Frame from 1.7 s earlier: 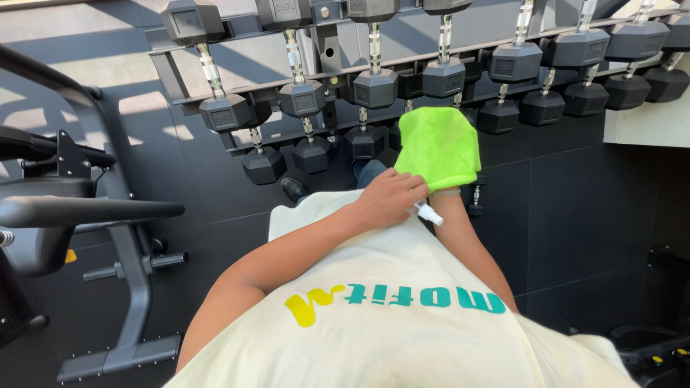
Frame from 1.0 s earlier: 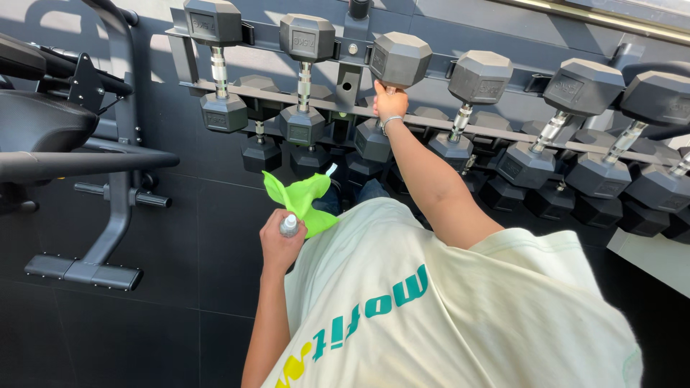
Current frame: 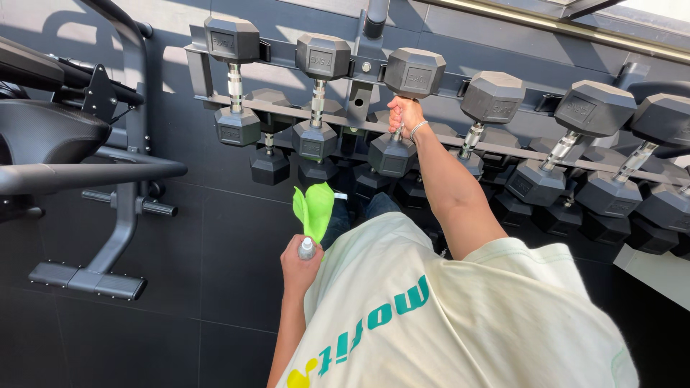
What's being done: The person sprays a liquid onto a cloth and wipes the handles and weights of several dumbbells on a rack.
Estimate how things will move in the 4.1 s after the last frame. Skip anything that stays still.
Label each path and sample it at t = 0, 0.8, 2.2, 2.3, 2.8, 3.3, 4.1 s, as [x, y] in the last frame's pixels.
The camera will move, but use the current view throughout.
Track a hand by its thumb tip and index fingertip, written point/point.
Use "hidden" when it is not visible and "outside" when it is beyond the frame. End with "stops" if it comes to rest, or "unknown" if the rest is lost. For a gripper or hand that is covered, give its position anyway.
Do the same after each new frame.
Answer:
bright green cloth: [315, 210] [338, 207] [468, 283] [486, 281] [532, 256] [548, 262] [571, 138]
small clear spray bottle: [307, 249] [314, 238] [384, 194] [383, 179] [377, 129] [373, 82] [389, 117]
black hex dumbbell with chrome handle: [402, 116] [395, 114] [417, 134] stops
left hand: [319, 244]/[311, 245] [326, 241]/[319, 234] [396, 201]/[398, 191] [380, 170]/[394, 173] [366, 101]/[382, 127] [388, 67]/[378, 91] [412, 116]/[386, 127]
right hand: [391, 102]/[403, 110] [388, 99]/[393, 106] [459, 270]/[460, 241] [474, 264]/[475, 235] [517, 242]/[520, 208] [524, 243]/[532, 208] [464, 149]/[483, 109]

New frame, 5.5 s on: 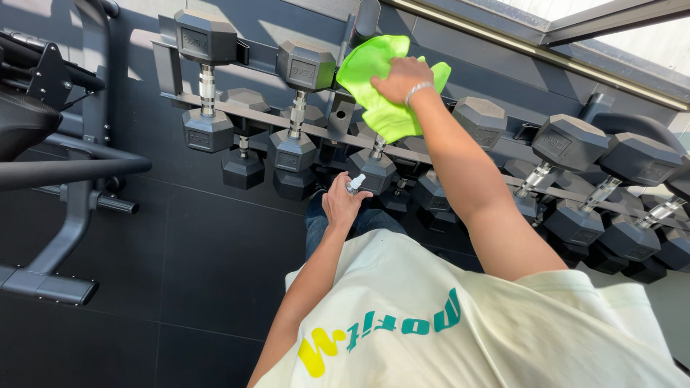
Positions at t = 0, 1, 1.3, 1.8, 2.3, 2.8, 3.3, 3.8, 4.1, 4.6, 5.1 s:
bright green cloth: [386, 86] [392, 86] [382, 86] [394, 97] [397, 103] [407, 104] [407, 113] [398, 116] [408, 116] [422, 115] [408, 120]
small clear spray bottle: [354, 185] [341, 179] [337, 186] [336, 189] [326, 182] [317, 188] [306, 190] [306, 193] stops
left hand: [372, 194]/[346, 177] [359, 189]/[336, 173] [355, 197]/[332, 180] [351, 198]/[336, 183] [339, 194]/[330, 183] [331, 196]/[323, 187] [321, 199]/[313, 191] [320, 201]/[312, 193] [318, 202]/[310, 194] stops
right hand: [378, 85]/[392, 67] [400, 81]/[411, 76] [411, 56]/[395, 63] [414, 95]/[424, 94] [433, 115]/[413, 101] [434, 116]/[421, 107] [414, 134]/[409, 122] [426, 151]/[423, 118] [432, 161]/[432, 124] [456, 110]/[438, 111] [451, 109]/[417, 102]

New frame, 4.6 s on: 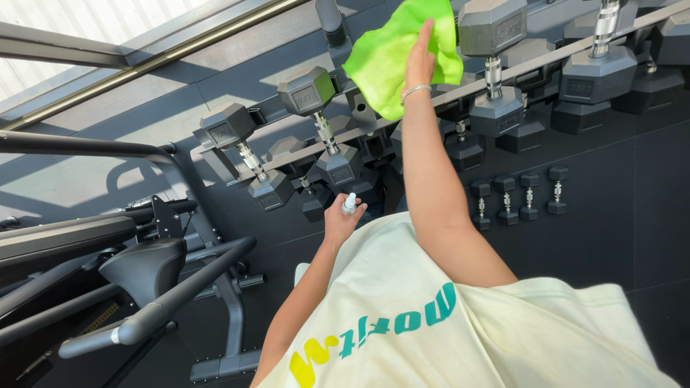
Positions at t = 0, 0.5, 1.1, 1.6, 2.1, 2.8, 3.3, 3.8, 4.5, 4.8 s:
bright green cloth: [401, 56] [394, 70] [361, 51] [359, 74] [351, 87] [383, 25] [353, 61] [359, 50] [342, 56] [355, 37]
small clear spray bottle: [348, 206] [352, 204] [375, 201] [380, 200] [380, 188] [380, 195] [374, 190] [371, 187] [364, 186] [365, 187]
left hand: [365, 206]/[354, 202] [369, 204]/[358, 200] [390, 194]/[378, 195] [392, 191]/[382, 194] [393, 181]/[381, 183] [392, 186]/[383, 188] [387, 181]/[376, 183] [385, 177]/[374, 178] stops
right hand: [427, 26]/[416, 38] [424, 28]/[392, 47] [356, 102]/[340, 74] [401, 94]/[367, 69] [391, 108]/[357, 87] [360, 64]/[347, 37] [345, 70]/[337, 31] [340, 51]/[354, 13] [334, 86]/[317, 42] [322, 62]/[325, 44]

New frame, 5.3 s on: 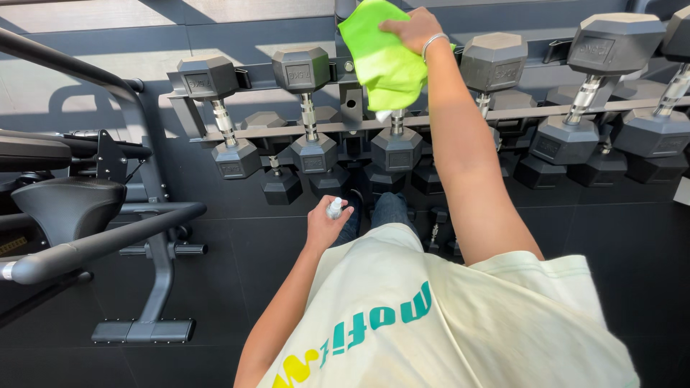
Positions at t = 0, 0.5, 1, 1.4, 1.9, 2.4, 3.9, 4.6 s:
bright green cloth: [386, 56] [390, 73] [401, 76] [379, 108] [433, 232] [448, 243] [482, 172] [540, 169]
small clear spray bottle: [334, 209] [330, 204] [322, 229] [327, 217] [386, 229] [409, 263] [441, 219] [419, 197]
left hand: [352, 207]/[342, 203] [348, 207]/[339, 203] [340, 230]/[333, 224] [345, 217]/[337, 215] [406, 241]/[401, 227] [428, 263]/[422, 260] [467, 219]/[453, 203] [401, 184]/[424, 191]
right hand: [383, 29]/[396, 31] [384, 71]/[413, 60] [367, 58]/[374, 37] [363, 122]/[363, 115] [442, 251]/[438, 230] [461, 251]/[471, 239] [480, 143]/[475, 128] [538, 137]/[526, 118]

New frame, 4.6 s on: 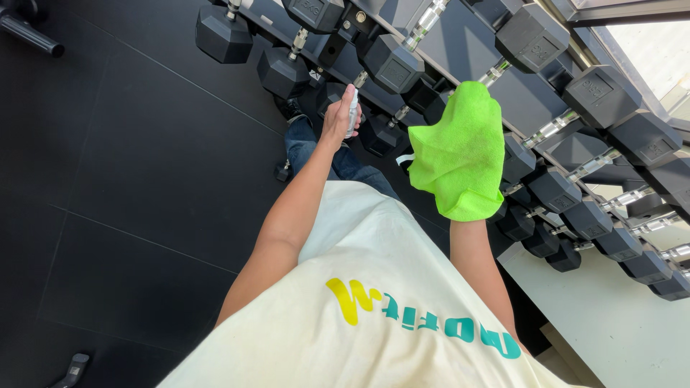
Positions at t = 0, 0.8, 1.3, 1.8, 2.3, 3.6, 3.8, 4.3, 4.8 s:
bright green cloth: [461, 154] [473, 156] [469, 158] [468, 148] [442, 111] [439, 63] [440, 59] [437, 57] [431, 39]
small clear spray bottle: [351, 113] [386, 108] [388, 106] [363, 62] [375, 36] [399, 12] [388, 15] [389, 10] [386, 8]
left hand: [348, 86]/[360, 114] [365, 79]/[389, 101] [367, 77]/[390, 97] [385, 51]/[363, 65] [399, 40]/[367, 40] [409, 28]/[391, 6] [403, 31]/[386, 7] [400, 31]/[388, 4] [392, 31]/outside
right hand: [485, 122]/[487, 106] [498, 123]/[497, 104] [500, 121]/[497, 102] [496, 117]/[492, 103] [460, 92]/[461, 84] [432, 59]/[461, 72] [406, 55]/[436, 75] [412, 63]/[442, 77] [428, 47]/[452, 62]

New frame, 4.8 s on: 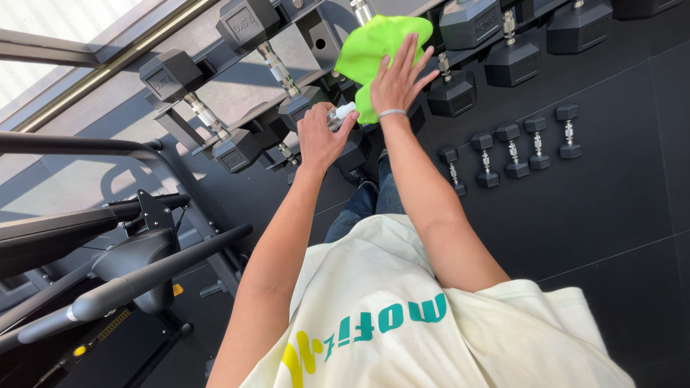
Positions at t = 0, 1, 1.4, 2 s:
bright green cloth: [377, 58] [386, 87] [367, 107] [389, 97]
small clear spray bottle: [336, 115] [364, 71] outside outside
left hand: [355, 117]/[332, 110] [354, 82]/[352, 59] [321, 17]/outside [315, 6]/outside
right hand: [383, 64]/[407, 39] [421, 69]/[403, 56] [409, 80]/[383, 69] [412, 67]/[396, 55]

